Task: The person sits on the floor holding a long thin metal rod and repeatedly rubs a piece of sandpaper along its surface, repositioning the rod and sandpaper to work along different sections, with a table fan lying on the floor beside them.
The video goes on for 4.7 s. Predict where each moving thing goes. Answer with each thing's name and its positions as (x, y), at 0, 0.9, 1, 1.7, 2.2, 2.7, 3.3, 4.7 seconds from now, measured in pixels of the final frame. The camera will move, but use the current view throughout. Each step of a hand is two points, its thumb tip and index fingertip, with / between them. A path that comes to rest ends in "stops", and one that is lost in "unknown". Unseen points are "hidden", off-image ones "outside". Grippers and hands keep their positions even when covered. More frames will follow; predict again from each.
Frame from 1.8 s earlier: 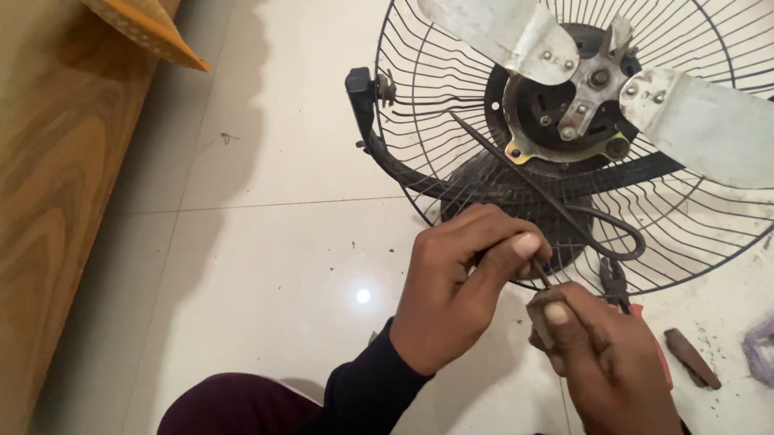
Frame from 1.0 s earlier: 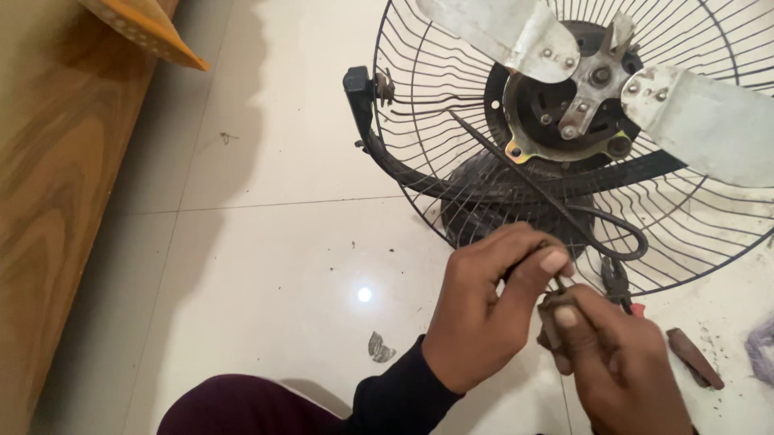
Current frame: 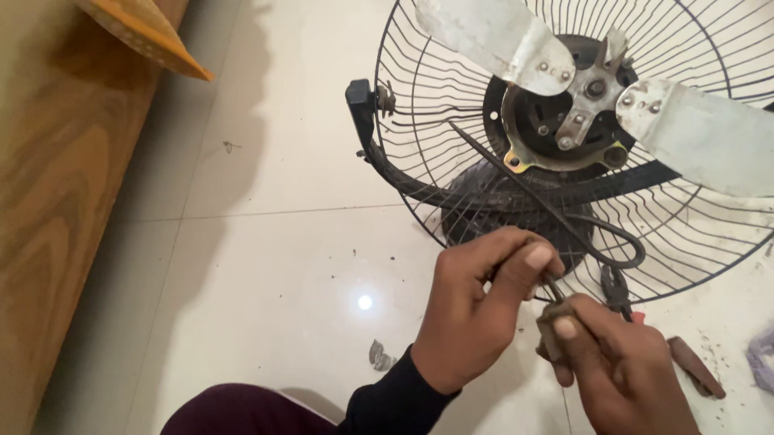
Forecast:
thin metal rod: (555, 290) (572, 286) (571, 282) hidden hidden (571, 294) (541, 270) (539, 272)
folded brown sandpaper piece: (551, 327) (565, 317) (569, 312) (569, 319) (568, 321) (566, 323) (541, 310) (552, 316)
left hand: (530, 249)/(543, 266) (567, 268)/(576, 271) (566, 249)/(573, 256) (575, 263)/(579, 265) (576, 267)/(581, 271) (561, 252)/(575, 264) (525, 231)/(538, 250) (517, 240)/(525, 259)
right hand: (561, 318)/(549, 329) (578, 303)/(568, 282) (579, 306)/(566, 309) (580, 308)/(568, 297) (581, 307)/(572, 302) (582, 316)/(570, 301) (547, 302)/(543, 321) (560, 306)/(553, 315)

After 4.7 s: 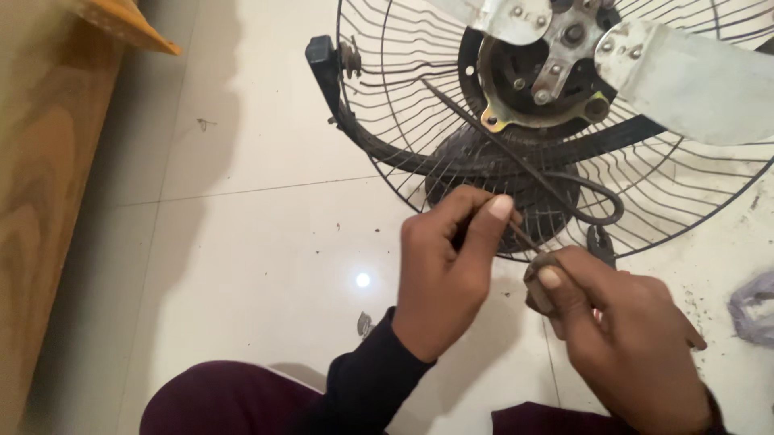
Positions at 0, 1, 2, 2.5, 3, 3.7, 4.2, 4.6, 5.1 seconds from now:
thin metal rod: (522, 237) (559, 252) (536, 248) (525, 246) (514, 239) (511, 259) (515, 247) (519, 257) (528, 261)
folded brown sandpaper piece: (538, 280) (547, 290) (546, 296) (556, 295) (547, 286) (528, 290) (535, 283) (536, 287) (525, 291)
left hand: (500, 205)/(508, 225) (554, 229)/(541, 248) (537, 226)/(520, 263) (501, 213)/(479, 253) (478, 210)/(459, 248) (484, 228)/(467, 260) (482, 221)/(460, 258) (513, 218)/(473, 263) (511, 202)/(503, 243)
right hand: (546, 270)/(539, 280) (557, 279)/(550, 290) (563, 286)/(551, 296) (563, 286)/(563, 308) (559, 279)/(557, 288) (542, 287)/(538, 279) (549, 284)/(549, 276) (548, 291)/(546, 281) (542, 279)/(544, 276)

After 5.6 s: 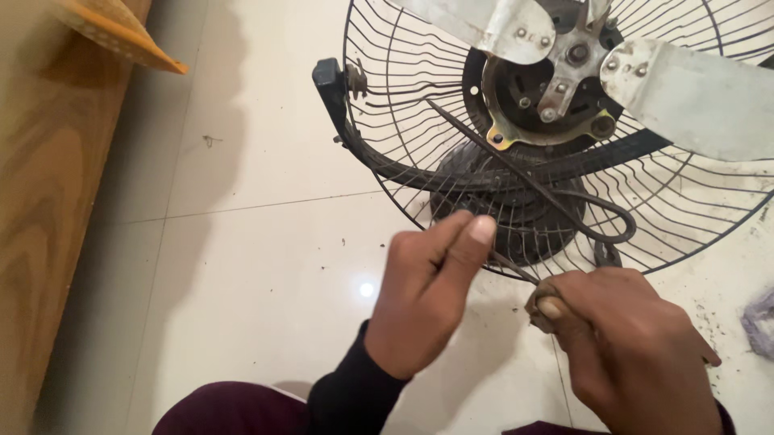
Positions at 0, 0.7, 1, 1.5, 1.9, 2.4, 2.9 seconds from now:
thin metal rod: (513, 267) (545, 280) (504, 261) (516, 266) (515, 253) (523, 251) (509, 253)
left hand: (494, 231)/(480, 266) (550, 258)/(521, 309) (472, 218)/(442, 267) (481, 220)/(469, 277) (475, 213)/(464, 263) (485, 226)/(511, 225) (481, 217)/(478, 241)
right hand: (552, 305)/(549, 294) (547, 302)/(549, 289) (554, 303)/(548, 298) (555, 302)/(552, 298) (561, 297)/(559, 296) (564, 292)/(560, 293) (556, 295)/(548, 298)

